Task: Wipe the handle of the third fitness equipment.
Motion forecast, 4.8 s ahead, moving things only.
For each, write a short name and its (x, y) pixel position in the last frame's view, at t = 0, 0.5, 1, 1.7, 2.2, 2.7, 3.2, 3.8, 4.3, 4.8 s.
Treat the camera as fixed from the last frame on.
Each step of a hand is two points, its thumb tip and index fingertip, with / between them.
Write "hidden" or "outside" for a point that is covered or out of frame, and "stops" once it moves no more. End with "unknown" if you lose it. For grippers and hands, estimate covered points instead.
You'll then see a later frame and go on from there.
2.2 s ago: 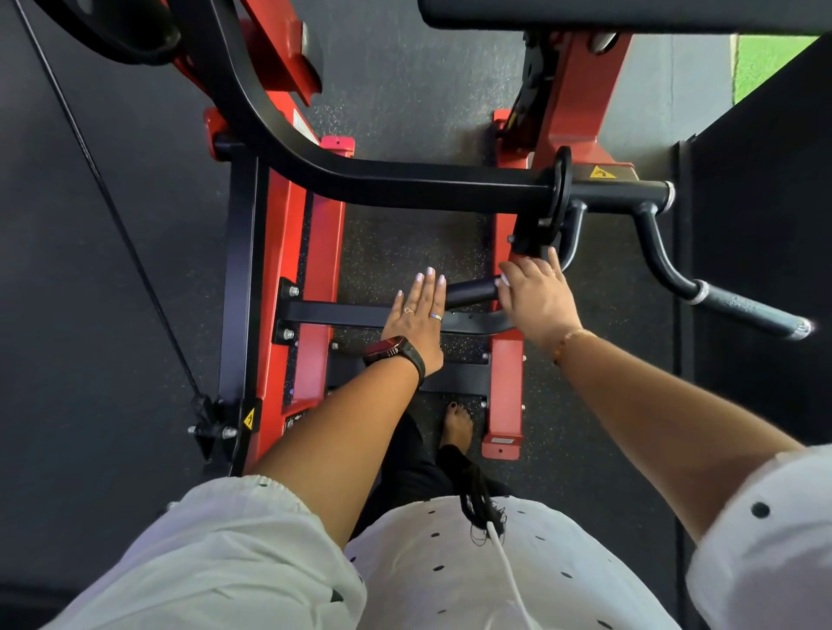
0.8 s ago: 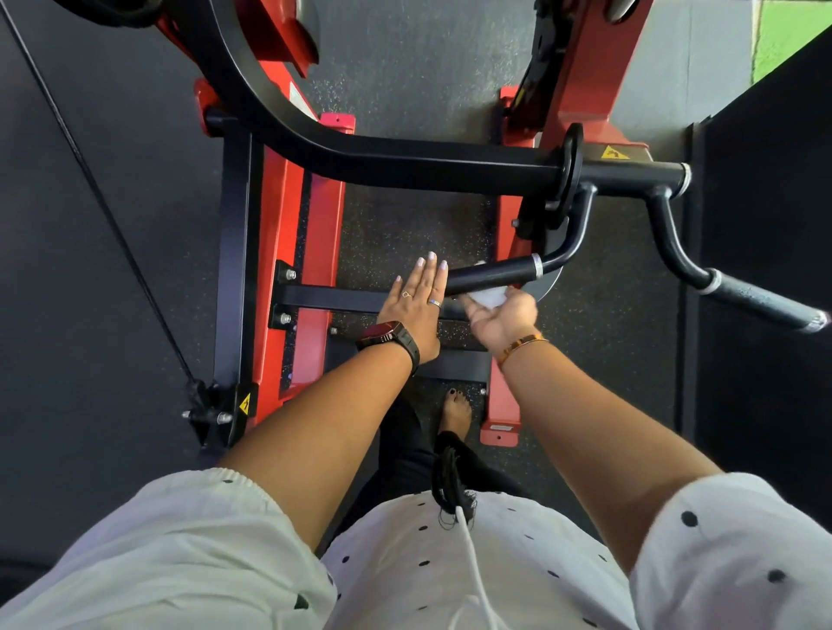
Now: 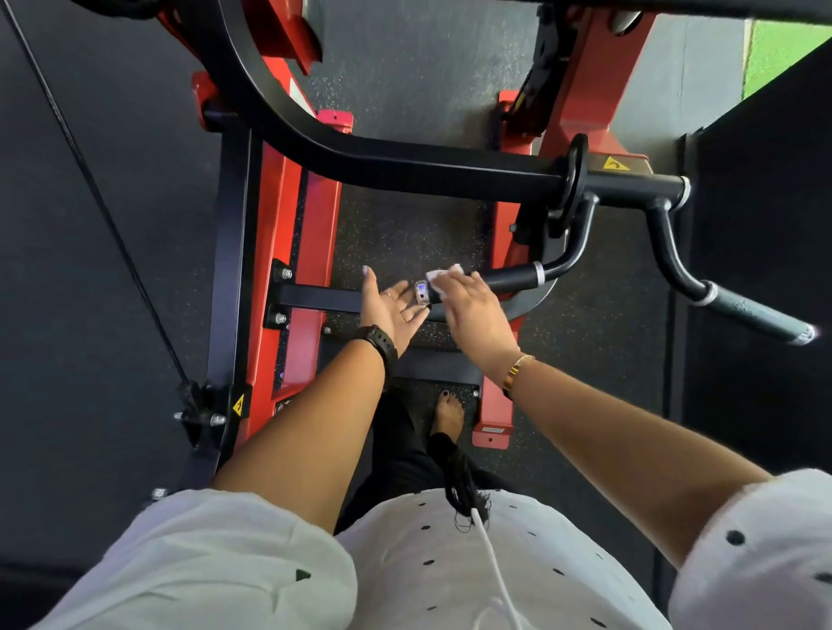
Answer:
white folded wipe: (443, 278) (412, 279) (411, 286) (485, 270) (497, 282) (495, 278) (453, 265) (439, 290) (570, 308) (447, 310)
left hand: (372, 266)/(414, 283) (372, 271)/(423, 285) (374, 275)/(426, 290) (437, 308)/(432, 263) (432, 294)/(434, 254) (425, 292)/(433, 254) (431, 294)/(427, 261) (424, 290)/(431, 262) (433, 294)/(430, 262) (429, 294)/(430, 262)
right hand: (453, 301)/(440, 283) (428, 314)/(412, 310) (432, 317)/(415, 316) (499, 293)/(490, 271) (527, 310)/(495, 282) (517, 293)/(500, 266) (456, 266)/(464, 271) (460, 307)/(449, 285) (567, 311)/(559, 309) (454, 315)/(446, 295)

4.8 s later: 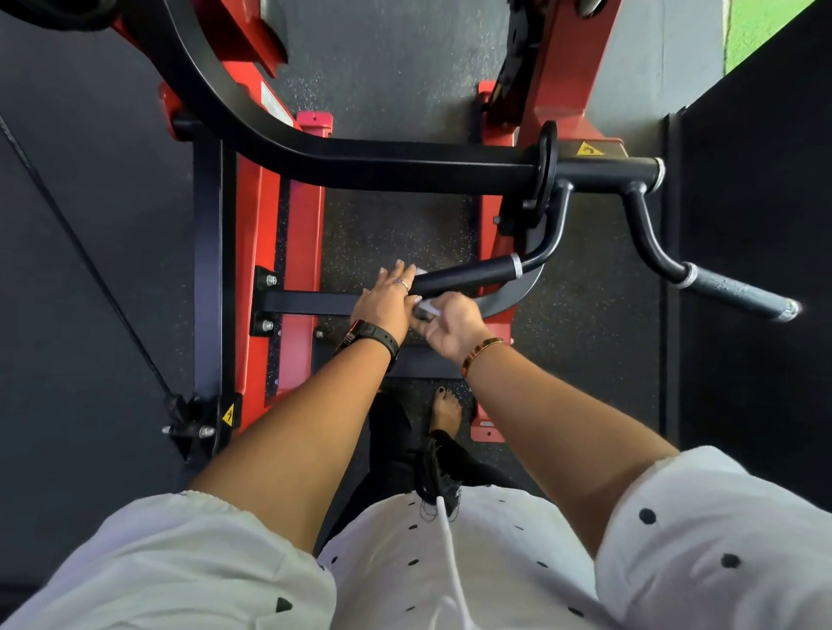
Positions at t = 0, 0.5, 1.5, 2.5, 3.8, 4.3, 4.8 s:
white folded wipe: (428, 308) (509, 290) (491, 280) (545, 325) (784, 405) (787, 357) (798, 325)
left hand: (409, 293)/(408, 261) (413, 294)/(410, 261) (429, 300)/(411, 271) (486, 267)/(524, 314) (763, 323)/(759, 378) (778, 272)/(769, 331) (706, 302)/(744, 233)
right hand: (434, 313)/(426, 293) (518, 300)/(508, 285) (522, 302)/(493, 270) (624, 301)/(534, 311) outside/(776, 390) (819, 348)/(777, 343) (798, 327)/(810, 321)

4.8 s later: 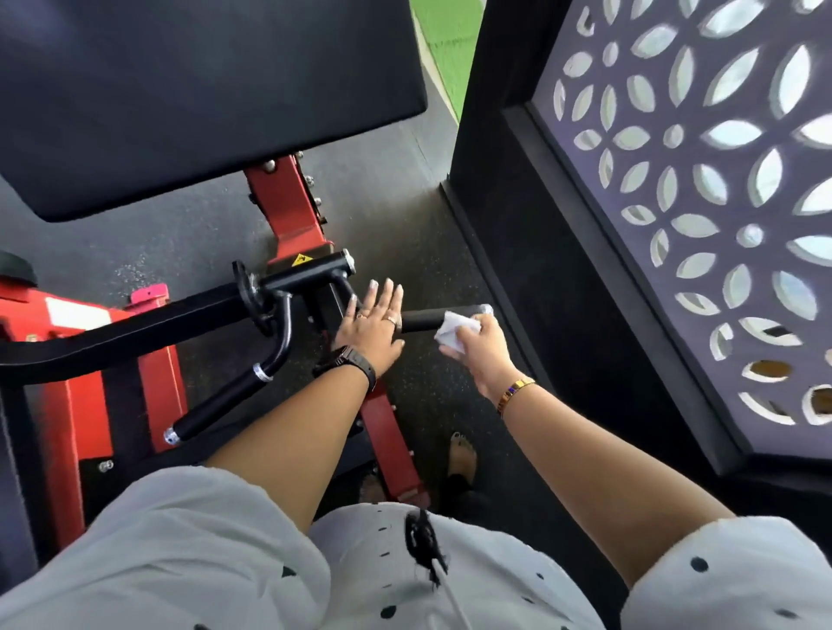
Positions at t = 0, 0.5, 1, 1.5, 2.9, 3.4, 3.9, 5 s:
white folded wipe: (456, 331) (405, 324) (422, 311) hidden (481, 311) (495, 319) (494, 318) (466, 293)
left hand: (403, 339)/(396, 284) (399, 320)/(400, 298) (402, 323)/(399, 298) (404, 324)/(399, 300) (416, 329)/(408, 293) (442, 346)/(438, 292) (444, 346)/(443, 293) (396, 349)/(395, 298)
right hand: (459, 332)/(460, 326) (423, 337)/(407, 309) (433, 328)/(430, 297) (442, 316)/(438, 299) (477, 327)/(482, 302) (491, 319)/(490, 311) (487, 319)/(486, 314) (471, 290)/(465, 306)

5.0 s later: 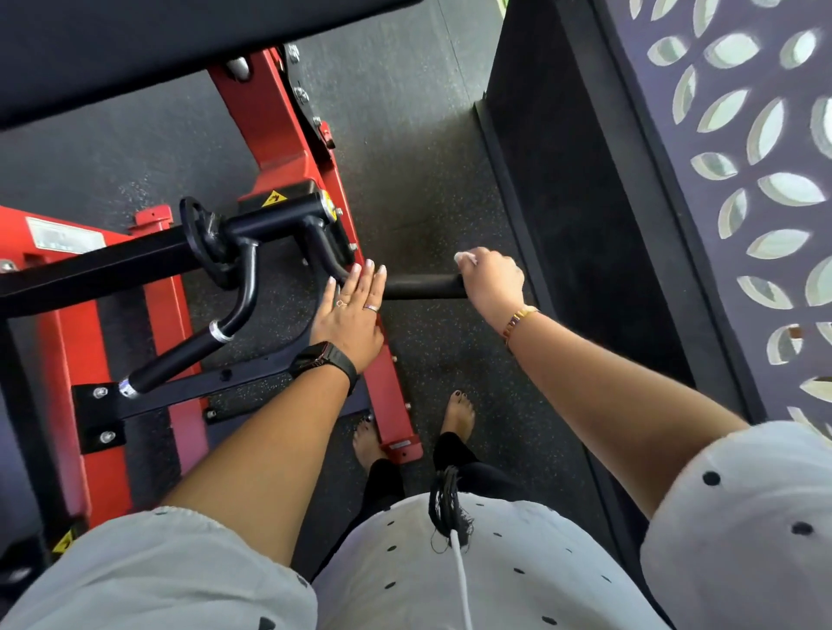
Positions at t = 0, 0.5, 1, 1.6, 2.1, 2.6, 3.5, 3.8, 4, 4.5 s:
white folded wipe: (464, 258) (389, 287) (394, 292) (391, 281) (419, 285) (375, 280) (397, 310) (430, 282) (386, 275) (451, 275)
left hand: (373, 318)/(373, 259) (374, 322)/(374, 259) (368, 309)/(381, 255) (376, 314)/(378, 256) (376, 310)/(382, 255) (371, 290)/(357, 249) (382, 285)/(388, 256) (380, 285)/(387, 254) stops
right hand: (470, 256)/(461, 275) (409, 314)/(397, 277) (433, 319)/(393, 299) (399, 297)/(393, 267) (431, 310)/(422, 272) (388, 291)/(385, 275) (396, 307)/(393, 298) (439, 299)/(431, 276) (410, 297)/(393, 254) (431, 300)/(420, 257)

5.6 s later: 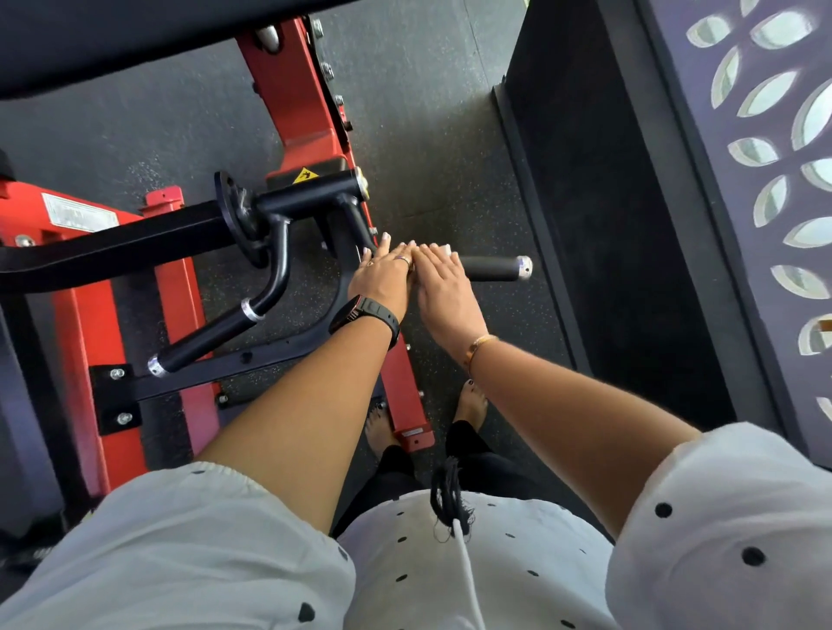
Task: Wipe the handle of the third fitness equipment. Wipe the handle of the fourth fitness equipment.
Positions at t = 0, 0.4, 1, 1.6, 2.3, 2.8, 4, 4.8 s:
white folded wipe: (443, 252) (451, 255) (501, 265) (383, 258) (177, 296) (50, 481) outside outside
left hand: (405, 261)/(410, 233) (411, 264)/(411, 241) (429, 253)/(422, 230) (321, 213)/(371, 243) (74, 276)/(141, 286) outside/(12, 486) outside outside
right hand: (426, 277)/(418, 252) (436, 280)/(429, 240) (512, 258)/(502, 244) (425, 214)/(378, 237) (193, 216)/(168, 280) outside/(35, 425) outside outside

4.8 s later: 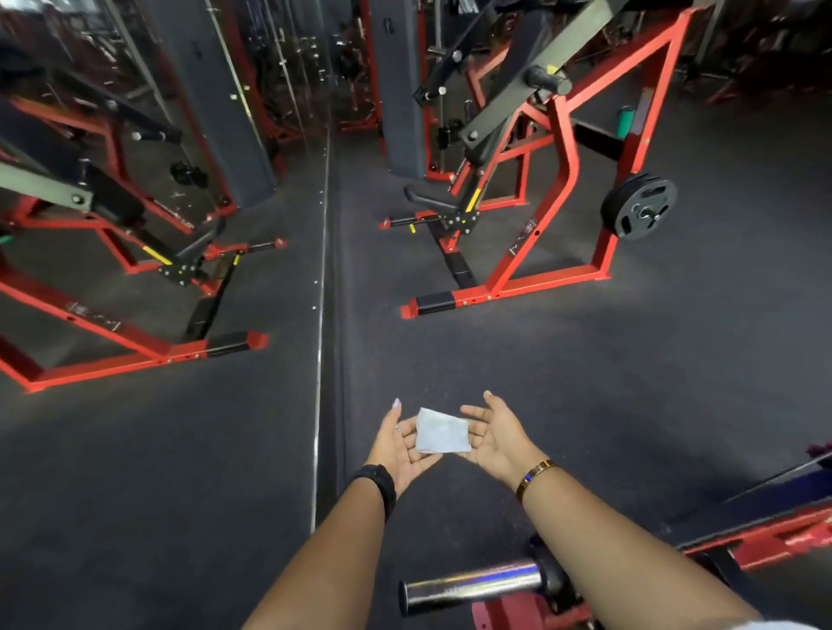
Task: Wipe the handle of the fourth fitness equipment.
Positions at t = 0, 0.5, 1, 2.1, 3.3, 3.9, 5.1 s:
white folded wipe: (442, 433) (507, 375) (609, 371) (609, 283) (802, 153) outside outside
left hand: (405, 401)/(433, 423) (491, 337)/(508, 364) (594, 331)/(611, 364) (605, 245)/(619, 275) (788, 123)/(808, 140) outside outside
right hand: (479, 394)/(456, 412) (550, 358)/(530, 365) (662, 363)/(636, 366) (647, 278)/(631, 282) outside/(815, 151) outside outside

